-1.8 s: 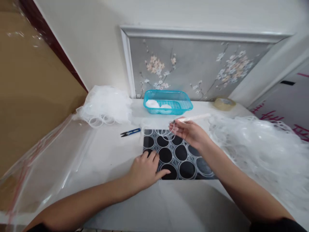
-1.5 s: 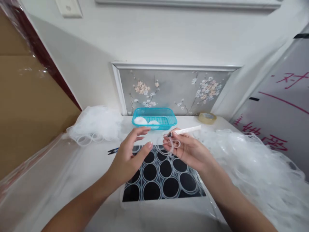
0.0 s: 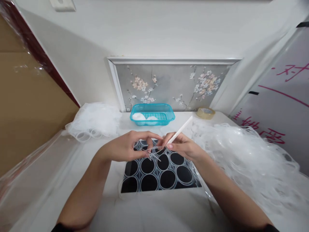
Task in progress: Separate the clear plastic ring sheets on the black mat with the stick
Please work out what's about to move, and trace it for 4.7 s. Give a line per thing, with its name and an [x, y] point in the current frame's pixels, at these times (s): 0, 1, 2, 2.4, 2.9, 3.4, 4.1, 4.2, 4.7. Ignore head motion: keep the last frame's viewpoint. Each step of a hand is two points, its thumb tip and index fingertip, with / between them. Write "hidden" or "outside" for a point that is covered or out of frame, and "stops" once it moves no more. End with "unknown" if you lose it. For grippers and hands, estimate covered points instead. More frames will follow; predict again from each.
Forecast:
white stick with dark tip: [178, 132] [191, 130] [164, 170] stops
bunch of clear plastic rings: [155, 155] [139, 127] [155, 157] [149, 154] [152, 160] [158, 149] [172, 144] [176, 140] [164, 154]
left hand: [150, 152]/[164, 140] [143, 125]/[147, 127] [168, 151]/[162, 141] [164, 144]/[163, 137] [172, 150]/[162, 141] [174, 165]/[163, 139] [180, 157]/[174, 165] [176, 155]/[172, 163] [146, 139]/[156, 142]
right hand: [167, 147]/[164, 147] [171, 135]/[169, 133] [158, 159]/[150, 162] [164, 150]/[161, 152] [150, 165]/[157, 172] [161, 147]/[153, 133] [172, 149]/[158, 126] [178, 147]/[163, 126] [180, 175]/[152, 168]

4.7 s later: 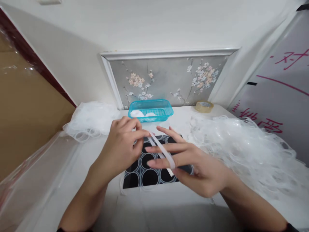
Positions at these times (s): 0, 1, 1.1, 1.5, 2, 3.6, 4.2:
bunch of clear plastic rings: [162, 150] [151, 112] [147, 114] stops
left hand: [143, 135]/[153, 138] [92, 114]/[97, 113] [83, 114]/[90, 113] [83, 109]/[92, 111] [79, 110]/[89, 111] [148, 116]/[147, 115] [143, 111]/[144, 109]
right hand: [178, 169]/[148, 164] [150, 100]/[149, 106] [146, 101]/[146, 108] [143, 108]/[148, 115] [148, 117]/[149, 116] [155, 119]/[152, 117] [146, 106]/[145, 111]

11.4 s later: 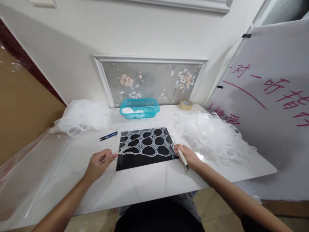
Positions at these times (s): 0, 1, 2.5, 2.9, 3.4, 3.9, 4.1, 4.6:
white stick with dark tip: [182, 158] [215, 143] [209, 127] [197, 131] [185, 125] [177, 129] [173, 131] [188, 127]
right hand: [176, 150]/[175, 152] [196, 136]/[196, 140] [206, 124]/[205, 125] [192, 126]/[195, 123] [185, 124]/[189, 117] [173, 126]/[177, 122] [169, 136]/[171, 131] [185, 124]/[186, 124]

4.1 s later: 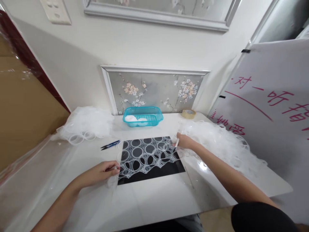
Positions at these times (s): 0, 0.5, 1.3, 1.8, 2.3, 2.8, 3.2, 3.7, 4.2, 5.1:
white stick with dark tip: [177, 140] [193, 137] [192, 131] [134, 149] [136, 149] [138, 156] [137, 157] [135, 162] [134, 168] [135, 158]
clear plastic ring sheet: [149, 160] [152, 160] [161, 169] [147, 176] stops
left hand: [121, 169]/[117, 174] [118, 182]/[119, 184] [131, 213]/[132, 210] [124, 166]/[119, 157] [121, 164]/[119, 165] [120, 162]/[121, 166] [120, 162]/[120, 167] stops
right hand: [173, 145]/[176, 139] [190, 133]/[191, 133] [188, 129]/[191, 127] [133, 149]/[137, 132] [127, 152]/[130, 159] [124, 153]/[124, 152] [124, 159]/[123, 160] [123, 161]/[121, 162] [122, 163]/[120, 164] [123, 159]/[124, 163]

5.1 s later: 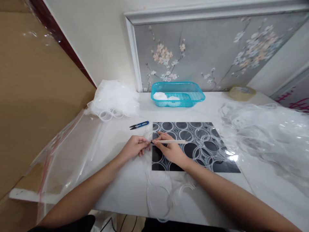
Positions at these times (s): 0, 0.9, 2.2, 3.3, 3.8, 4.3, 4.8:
white stick with dark tip: [169, 142] [168, 139] [167, 141] [191, 135] [190, 136] [215, 118] [206, 131]
left hand: [151, 143]/[149, 148] [151, 143]/[148, 148] [149, 145]/[149, 148] [169, 162]/[170, 150] [169, 162]/[169, 149] [168, 164]/[169, 149] [192, 164]/[185, 144]
right hand: [154, 141]/[156, 146] [154, 139]/[155, 144] [160, 135]/[157, 137] [174, 136]/[175, 141] [174, 137]/[173, 141] [197, 119]/[191, 118] [190, 132]/[190, 138]

